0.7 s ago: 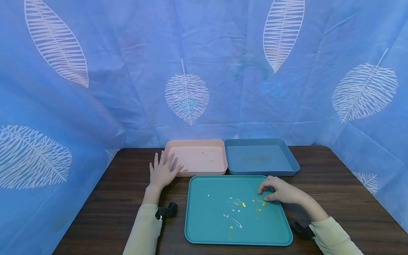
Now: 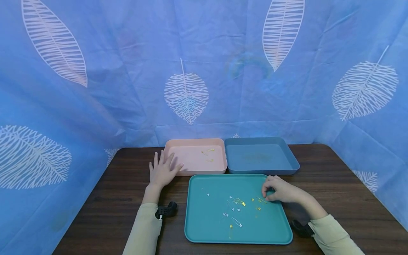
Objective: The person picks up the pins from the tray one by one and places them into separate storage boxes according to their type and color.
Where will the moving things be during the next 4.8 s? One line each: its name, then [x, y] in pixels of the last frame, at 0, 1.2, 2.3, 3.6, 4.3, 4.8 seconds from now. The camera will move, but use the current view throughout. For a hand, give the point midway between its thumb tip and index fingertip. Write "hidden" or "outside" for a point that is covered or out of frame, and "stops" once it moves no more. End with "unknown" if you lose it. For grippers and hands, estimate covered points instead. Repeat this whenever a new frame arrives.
gold safety pin: [262, 199] [262, 190] [242, 178] [214, 161] [213, 156] [212, 156]
right hand: [270, 199] [270, 190] [251, 179] [223, 159] [221, 155] [221, 153]

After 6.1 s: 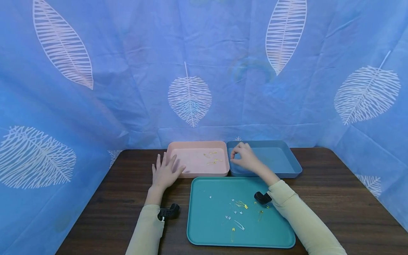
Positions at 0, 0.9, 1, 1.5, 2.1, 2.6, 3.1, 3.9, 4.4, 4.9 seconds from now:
right hand: [237, 160] [256, 172] [258, 173] [266, 181] [272, 196] [272, 206] [270, 209] [272, 210] [274, 210] [272, 205]

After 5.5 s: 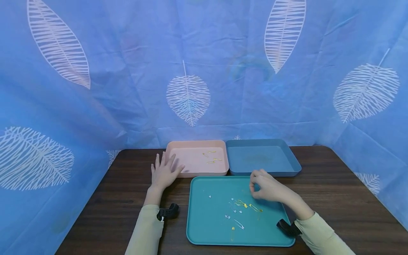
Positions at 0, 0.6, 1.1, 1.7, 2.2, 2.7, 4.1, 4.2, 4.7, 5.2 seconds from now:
gold safety pin: [249, 195] [238, 185] [228, 175] [218, 168] [207, 163] [201, 160] stops
right hand: [258, 193] [247, 183] [237, 175] [227, 168] [217, 161] [211, 159] [213, 158] [215, 158] [224, 162] [235, 169]

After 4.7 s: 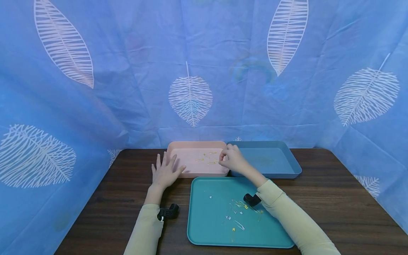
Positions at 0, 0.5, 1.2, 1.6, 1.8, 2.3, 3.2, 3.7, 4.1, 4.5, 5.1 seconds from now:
gold safety pin: [242, 205] [242, 205] [242, 205] [242, 205] [242, 206] [242, 204] [231, 192] [223, 181] [217, 173] [213, 166] [208, 158]
right hand: [225, 163] [236, 170] [247, 190] [249, 200] [250, 204] [251, 205] [240, 192] [232, 181] [227, 173] [222, 167] [216, 158]

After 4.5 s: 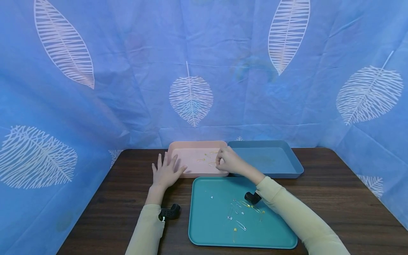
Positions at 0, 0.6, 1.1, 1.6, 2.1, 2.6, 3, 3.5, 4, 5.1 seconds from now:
gold safety pin: [214, 166] [209, 158] [203, 155] stops
right hand: [223, 167] [217, 158] [211, 156] [207, 154] [206, 153] [211, 152] [218, 153] [228, 157] [241, 165] [253, 188]

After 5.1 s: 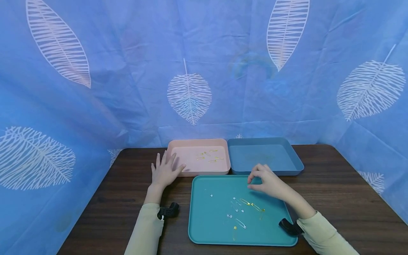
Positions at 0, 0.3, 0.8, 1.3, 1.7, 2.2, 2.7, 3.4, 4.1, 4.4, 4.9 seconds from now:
gold safety pin: [245, 201] [245, 201] [245, 202] [244, 203] [244, 202] [242, 194] [235, 184] [222, 171] [211, 165] [207, 163] [201, 162]
right hand: [253, 186] [252, 195] [253, 204] [254, 204] [255, 202] [251, 193] [244, 183] [230, 170] [220, 163] [217, 161] [210, 161]

